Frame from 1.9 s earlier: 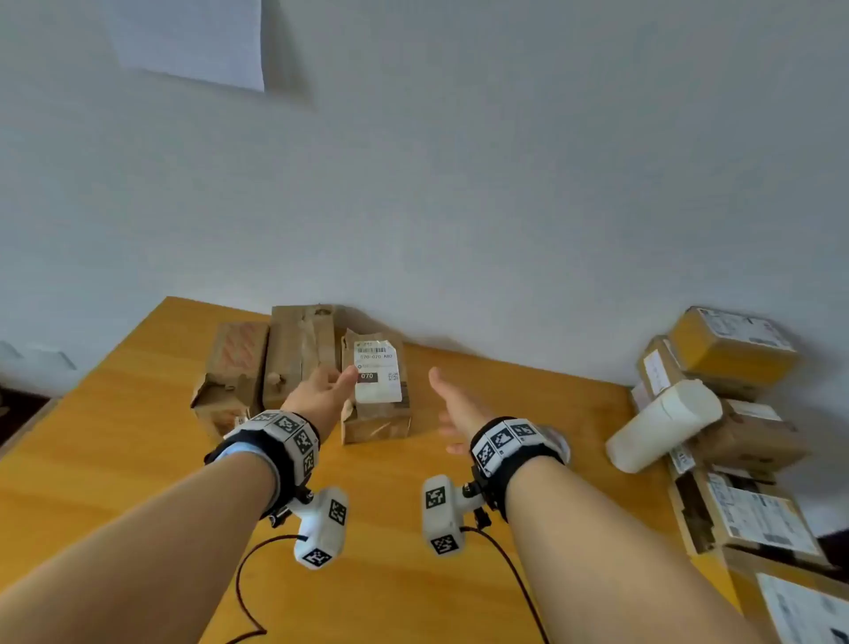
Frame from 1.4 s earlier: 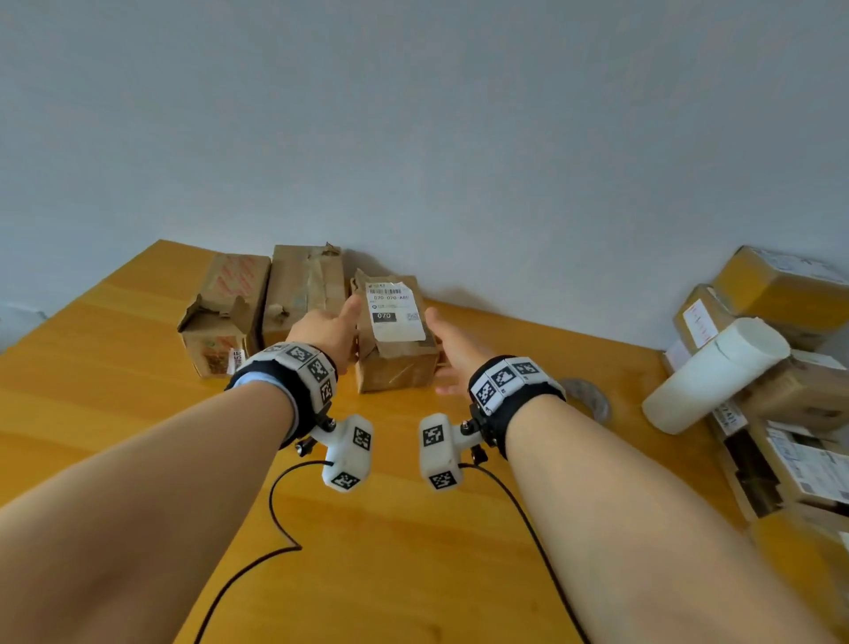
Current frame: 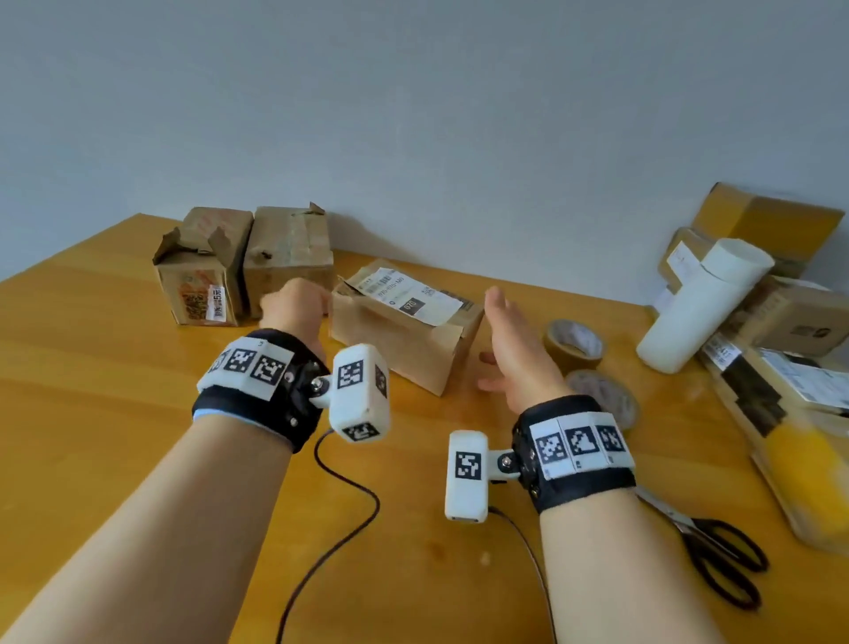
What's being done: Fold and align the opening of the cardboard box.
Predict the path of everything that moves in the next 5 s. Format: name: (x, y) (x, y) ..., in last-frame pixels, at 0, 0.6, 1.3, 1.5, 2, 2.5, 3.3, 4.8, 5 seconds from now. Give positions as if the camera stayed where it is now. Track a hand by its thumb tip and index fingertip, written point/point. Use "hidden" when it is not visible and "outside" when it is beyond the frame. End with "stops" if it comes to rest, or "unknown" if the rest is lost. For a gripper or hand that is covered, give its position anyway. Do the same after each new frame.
small cardboard box with white shipping label: (403, 324) (418, 348) (415, 352) (412, 349) (406, 324) (415, 345) (413, 347) (412, 352) (409, 353)
left hand: (324, 299)/(321, 293) (399, 301)/(442, 289) (444, 329)/(445, 305) (444, 336)/(445, 321) (434, 348)/(440, 334) (443, 343)/(419, 344) (439, 348)/(429, 345) (436, 342)/(441, 341) (434, 346)/(438, 341)
right hand: (491, 280)/(486, 291) (438, 312)/(448, 320) (449, 332)/(452, 322) (449, 333)/(448, 323) (434, 354)/(438, 347) (452, 324)/(455, 338) (432, 352)/(441, 343) (439, 335)/(447, 340) (446, 326)/(447, 338)

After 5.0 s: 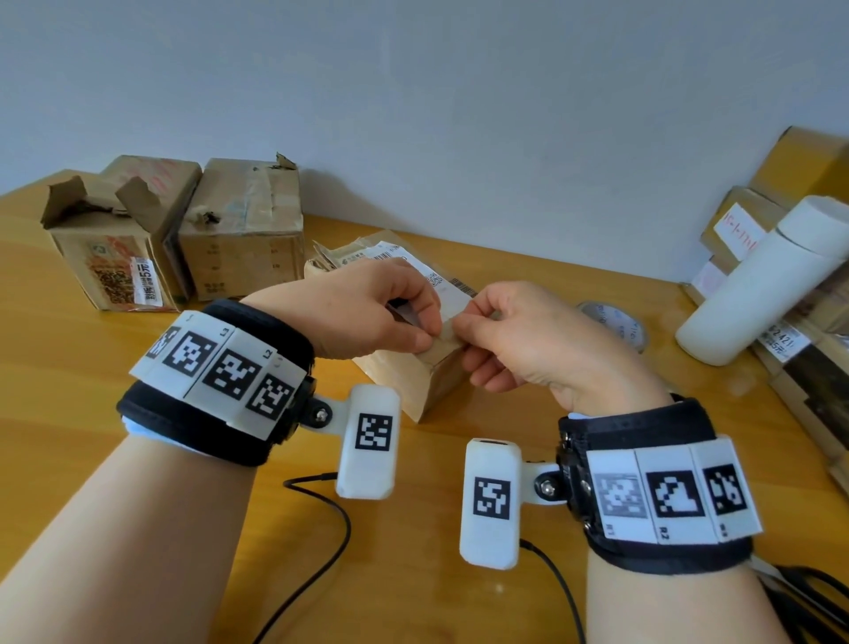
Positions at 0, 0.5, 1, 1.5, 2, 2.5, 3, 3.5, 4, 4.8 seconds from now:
left hand: (437, 342)/(442, 335) (433, 341)/(446, 325) (433, 341)/(443, 313) (424, 338)/(432, 326) (417, 337)/(428, 330) (434, 336)/(443, 321) (451, 313)/(443, 324) (435, 327)/(451, 328) (458, 323)/(454, 337) (423, 334)/(441, 335)
right hand: (452, 313)/(454, 328) (434, 321)/(447, 330) (427, 331)/(440, 341) (432, 321)/(437, 337) (444, 351)/(422, 337) (466, 341)/(453, 332) (452, 339)/(446, 328) (451, 341)/(445, 330) (443, 329)/(447, 336) (440, 364)/(436, 371)

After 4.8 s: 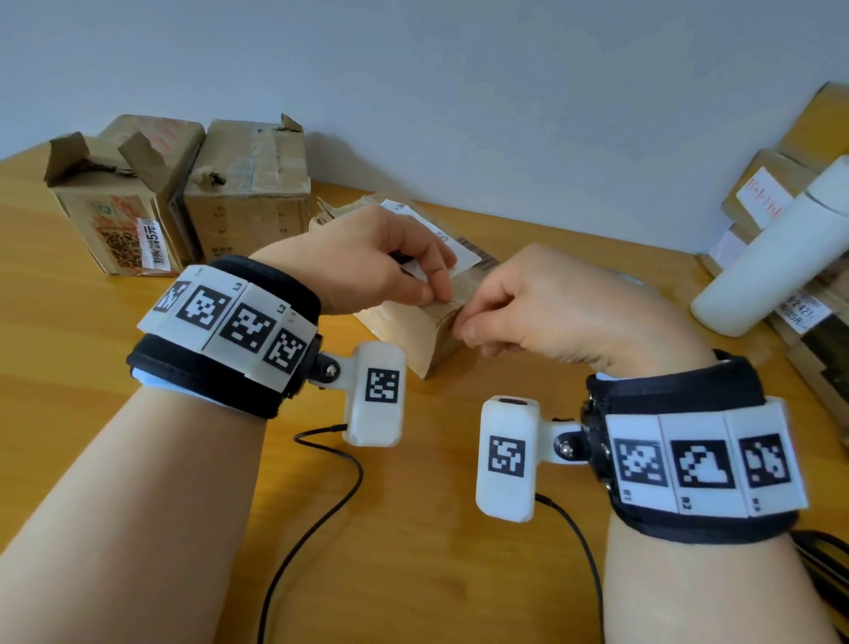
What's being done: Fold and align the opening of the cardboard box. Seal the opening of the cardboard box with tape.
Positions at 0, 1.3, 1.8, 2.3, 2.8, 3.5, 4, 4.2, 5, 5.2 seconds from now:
small cardboard box with white shipping label: (417, 308) (421, 280) (436, 282) (440, 277) (373, 223) stops
roll of clear yellowish tape: hidden hidden (662, 372) (610, 349) (542, 294) (509, 275) (529, 253) (529, 257) (568, 294) (560, 297)
left hand: (435, 297)/(454, 297) (440, 290)/(429, 277) (450, 297)/(462, 263) (462, 293)/(479, 262) (512, 302)/(526, 206) (495, 243)/(491, 265) (442, 245)/(501, 179) (502, 209)/(534, 193) (487, 199)/(503, 206) (476, 181)/(496, 164)
right hand: (452, 327)/(449, 334) (514, 264)/(505, 269) (617, 306)/(627, 322) (594, 335)/(592, 317) (549, 257)/(564, 221) (610, 116)/(552, 188) (525, 273)/(513, 231) (513, 289)/(510, 241) (486, 263)/(518, 208) (510, 217)/(517, 239)

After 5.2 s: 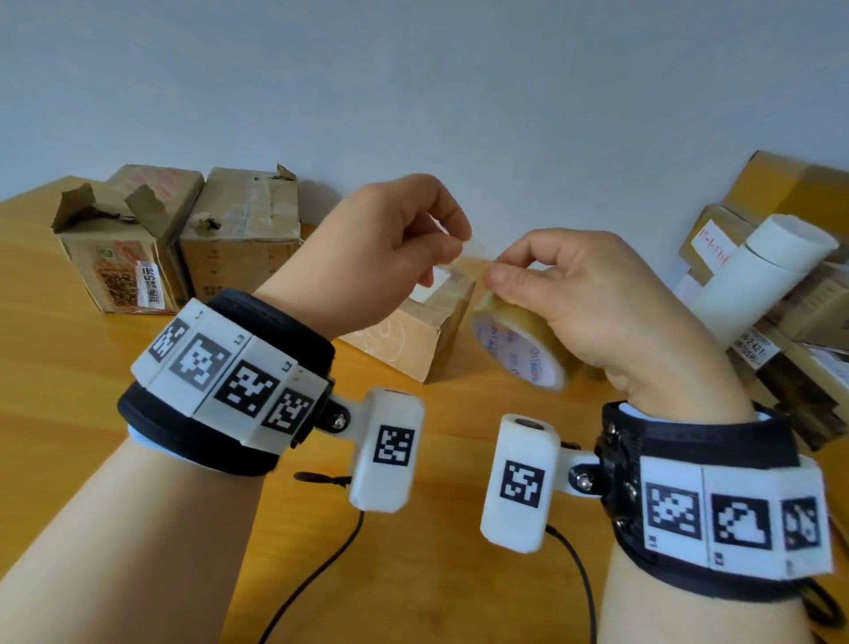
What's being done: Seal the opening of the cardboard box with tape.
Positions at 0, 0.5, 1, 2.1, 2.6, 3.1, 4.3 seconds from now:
roll of clear yellowish tape: (525, 340) (541, 363) (540, 363) (475, 409) (459, 396) (451, 398) (445, 396)
left hand: (451, 237)/(468, 224) (409, 326)/(434, 294) (449, 324)/(450, 301) (474, 280)/(473, 279) (480, 277)/(477, 272) (467, 288)/(461, 284) (469, 288)/(460, 284)
right hand: (481, 268)/(488, 287) (496, 284)/(506, 309) (497, 283)/(502, 312) (465, 311)/(471, 350) (470, 304)/(466, 337) (464, 307)/(461, 337) (466, 314)/(450, 346)

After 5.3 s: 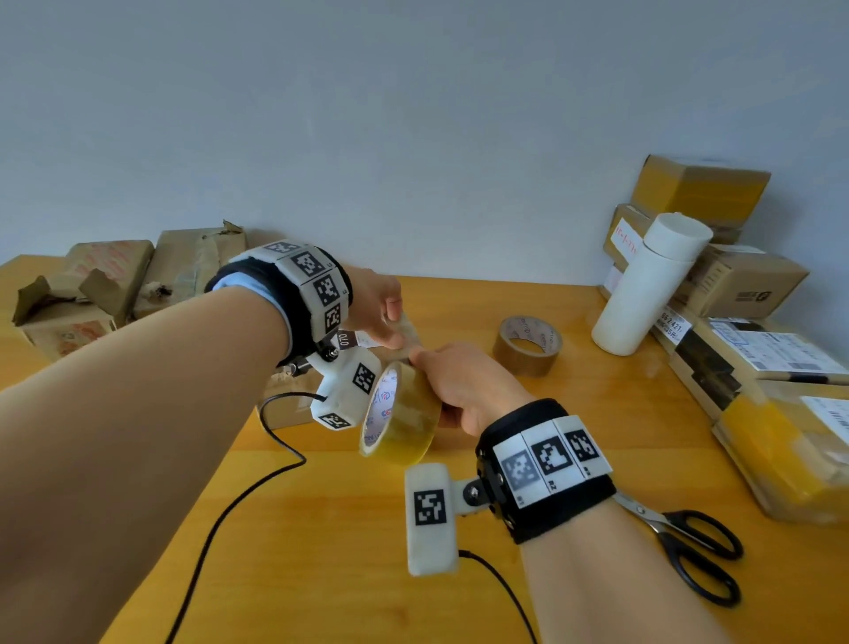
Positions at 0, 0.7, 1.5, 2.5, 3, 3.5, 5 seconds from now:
small cardboard box with white shipping label: (356, 356) (352, 383) (351, 378) (360, 365) (353, 413) (332, 404) (334, 407)
roll of clear yellowish tape: (399, 413) (398, 414) (393, 429) (357, 418) stops
black-handled scissors: (671, 534) (671, 534) (671, 534) (671, 534) (671, 534) (575, 561) (510, 531)
left hand: (399, 346)/(394, 320) (385, 356)/(416, 330) (373, 349)/(413, 319) (370, 331)/(403, 281) (398, 377)/(380, 319) (378, 346)/(335, 375) (370, 373)/(361, 377)
right hand: (414, 352)/(403, 377) (396, 348)/(400, 376) (404, 374)/(405, 390) (506, 390)/(507, 395) unknown

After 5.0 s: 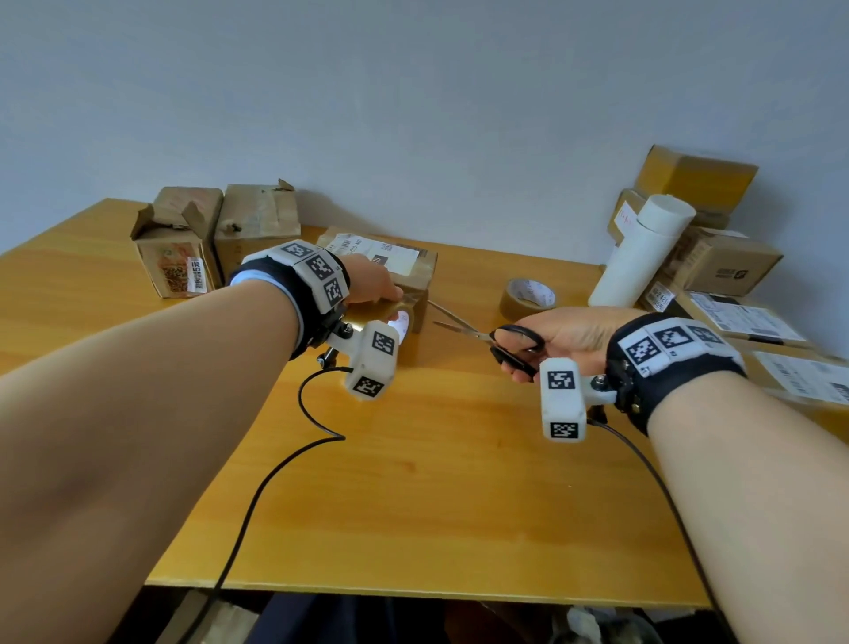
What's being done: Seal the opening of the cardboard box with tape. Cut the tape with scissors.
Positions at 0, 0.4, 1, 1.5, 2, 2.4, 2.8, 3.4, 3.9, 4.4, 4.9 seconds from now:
roll of clear yellowish tape: (385, 328) (385, 328) (388, 326) (386, 341) (378, 362) (360, 339) (377, 337) (406, 332) (413, 304) (446, 288) (516, 357)
black-handled scissors: (491, 339) (452, 313) (436, 312) (439, 327) (434, 345) (431, 287) (480, 359) (454, 372) stops
left hand: (398, 297)/(390, 304) (396, 296)/(381, 301) (389, 310)/(372, 310) (379, 312)/(374, 315) (375, 330)/(381, 328) (359, 327)/(363, 321) (380, 310)/(380, 304) (400, 333)/(414, 307) (415, 313)/(412, 257) (441, 287)/(427, 242) (363, 265)/(407, 249)
right hand: (488, 345)/(500, 358) (449, 324)/(463, 336) (440, 334)/(447, 330) (443, 338)/(444, 336) (449, 354)/(442, 335) (450, 296)/(439, 271) (482, 358)/(500, 360) (401, 300)/(412, 307) (425, 282)/(429, 288) (447, 270)/(466, 253) (505, 321)/(510, 320)

